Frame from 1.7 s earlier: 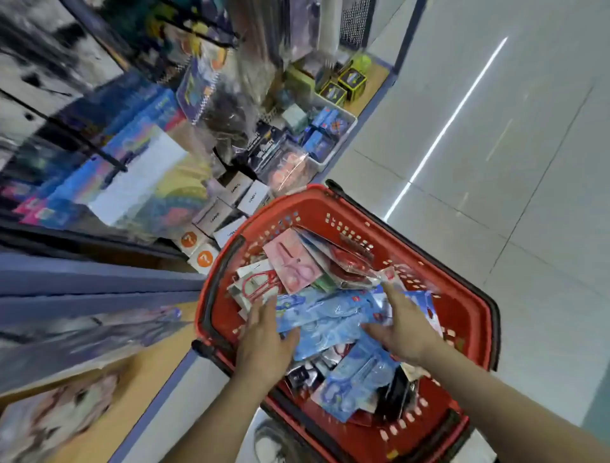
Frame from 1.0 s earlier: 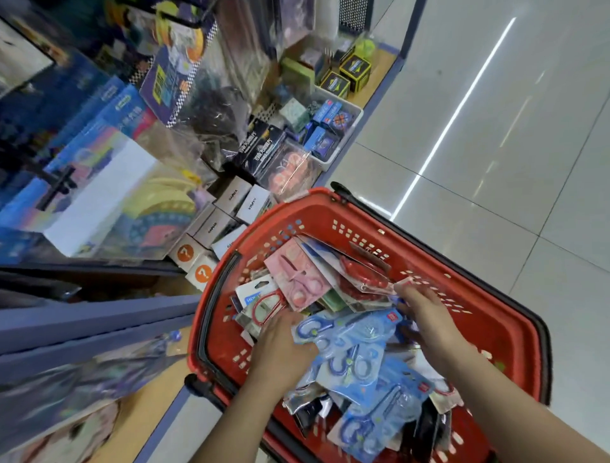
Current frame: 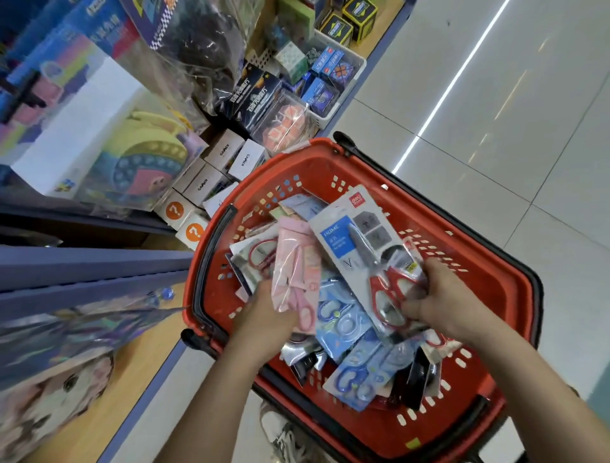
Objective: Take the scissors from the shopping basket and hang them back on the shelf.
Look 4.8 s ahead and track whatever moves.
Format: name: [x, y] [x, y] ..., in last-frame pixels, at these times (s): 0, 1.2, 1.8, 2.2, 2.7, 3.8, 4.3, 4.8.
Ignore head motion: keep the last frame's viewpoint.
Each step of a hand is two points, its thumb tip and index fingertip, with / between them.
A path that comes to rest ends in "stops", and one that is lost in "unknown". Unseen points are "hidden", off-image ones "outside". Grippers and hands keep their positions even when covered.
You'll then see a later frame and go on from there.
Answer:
pink scissors pack: [296, 277] [310, 267] hidden hidden hidden hidden hidden hidden
red-handled scissors pack: [369, 260] [397, 286] hidden hidden hidden hidden hidden hidden
red-handled scissors pack: [396, 334] [414, 374] hidden hidden hidden hidden hidden hidden
left hand: [294, 308]/[288, 285] [305, 273]/[298, 271] unknown
right hand: [399, 311]/[408, 286] [414, 323]/[409, 300] unknown

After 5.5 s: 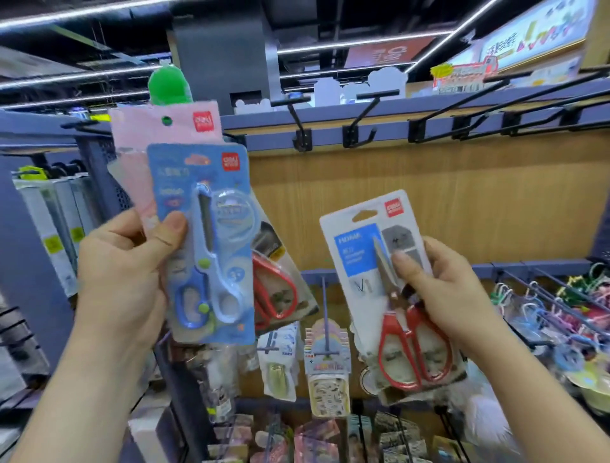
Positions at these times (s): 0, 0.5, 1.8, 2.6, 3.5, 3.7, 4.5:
pink scissors pack: [143, 162] [210, 199] [235, 210] [273, 211] [230, 135] [240, 145] [241, 184]
red-handled scissors pack: [391, 294] [341, 251] [307, 231] [312, 201] [320, 223] [325, 232] [313, 206]
red-handled scissors pack: [272, 272] [266, 340] [276, 334] [268, 340] [260, 283] [260, 285] [290, 295]
blue children's scissors pack: [205, 243] [231, 305] [242, 305] [260, 304] [237, 242] [242, 247] [257, 271]
left hand: [183, 212]/[189, 210] [221, 259]/[224, 257] [236, 269]/[243, 260] [258, 275]/[269, 252] [238, 211]/[247, 195] [232, 211]/[251, 202] [245, 237]/[257, 231]
right hand: [393, 252]/[385, 249] [353, 193]/[353, 193] [313, 204]/[309, 208] [319, 167]/[317, 191] [314, 138]/[314, 149] [315, 150]/[319, 170] [325, 190]/[334, 188]

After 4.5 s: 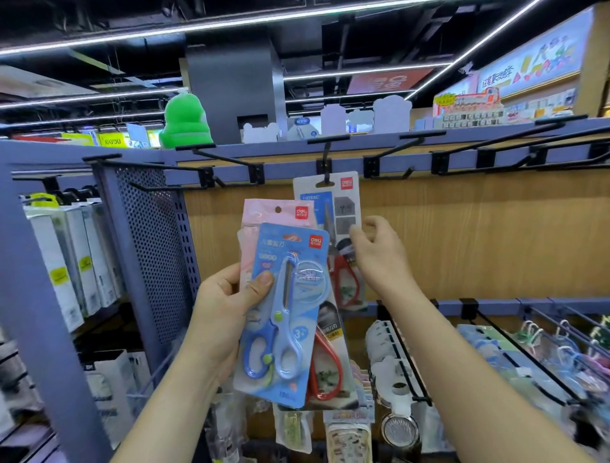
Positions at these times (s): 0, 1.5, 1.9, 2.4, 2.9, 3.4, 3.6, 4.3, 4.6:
pink scissors pack: [267, 220] [262, 233] [256, 232] [279, 233] [326, 291] [250, 267] [234, 265] [232, 261] [233, 255]
red-handled scissors pack: [329, 353] [348, 264] [332, 264] [334, 238] [323, 226] stops
blue children's scissors pack: [282, 315] [270, 343] [255, 343] [277, 328] [280, 315] [174, 335] [178, 368] [171, 363] [178, 348]
left hand: [271, 277]/[281, 269] [249, 290]/[285, 276] [237, 288]/[265, 271] [261, 283]/[275, 254] [253, 275]/[258, 264] [187, 283]/[211, 280] [209, 268]/[216, 297] [192, 257]/[198, 296] [195, 272]/[208, 276]
right hand: [351, 224]/[357, 220] [361, 215]/[360, 193] [347, 211]/[346, 203] [348, 232]/[361, 218] [310, 264]/[301, 259] [237, 181]/[224, 187] [225, 174]/[225, 208] [231, 179]/[234, 205] [229, 216]/[228, 212]

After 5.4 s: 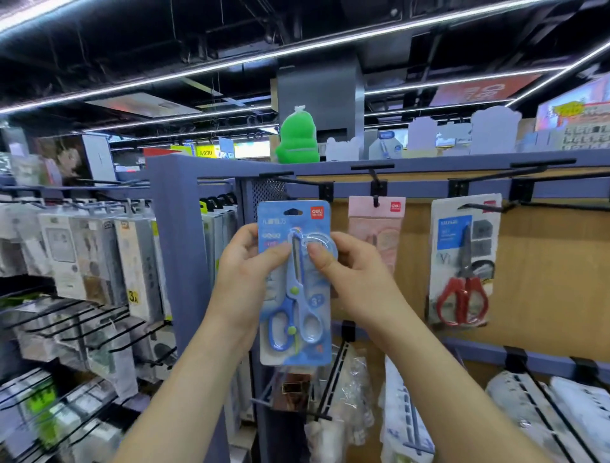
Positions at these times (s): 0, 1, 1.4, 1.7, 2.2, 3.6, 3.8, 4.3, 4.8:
blue children's scissors pack: [295, 283] [301, 266] [308, 252] [317, 240] stops
left hand: [291, 240]/[287, 228] [286, 212]/[302, 211] [295, 251]/[295, 240] [304, 242]/[305, 251] [323, 301]/[334, 290] unknown
right hand: [309, 244]/[299, 245] [305, 310]/[301, 306] [325, 301]/[325, 291] [385, 332]/[371, 317] outside unknown

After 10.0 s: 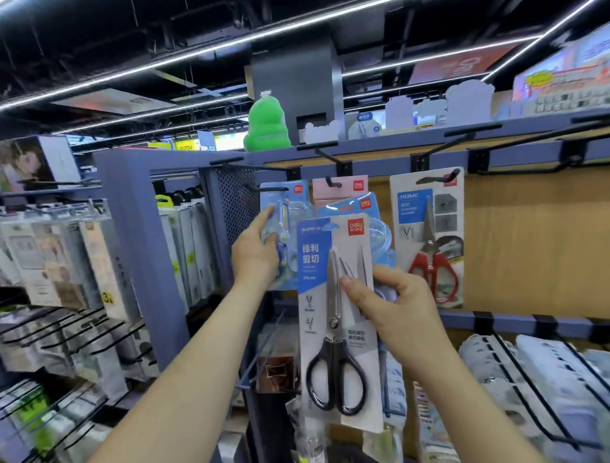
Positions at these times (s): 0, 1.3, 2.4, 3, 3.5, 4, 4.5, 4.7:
blue children's scissors pack: [284, 229] [298, 196] hidden hidden hidden hidden hidden hidden
blue children's scissors pack: [367, 224] [295, 264] [281, 231] [300, 228] stops
blue children's scissors pack: hidden [359, 367] [324, 348] [385, 381] [576, 365] outside outside [585, 369]
black-handled scissors pack: [338, 320] [224, 366] [232, 360] [294, 359] [508, 313] [582, 284] [556, 279] [531, 263]
left hand: [271, 230]/[271, 203] [251, 238]/[254, 256] [265, 252]/[269, 261] [293, 231]/[285, 258] [529, 208]/[528, 219] [568, 135]/[587, 148] [527, 258]/[543, 206] [504, 244]/[502, 205]
right hand: [343, 277]/[337, 274] [309, 279]/[313, 223] [288, 267]/[293, 254] [350, 286]/[345, 313] [537, 287]/[535, 324] outside [583, 216]/[562, 249] [553, 269]/[551, 281]

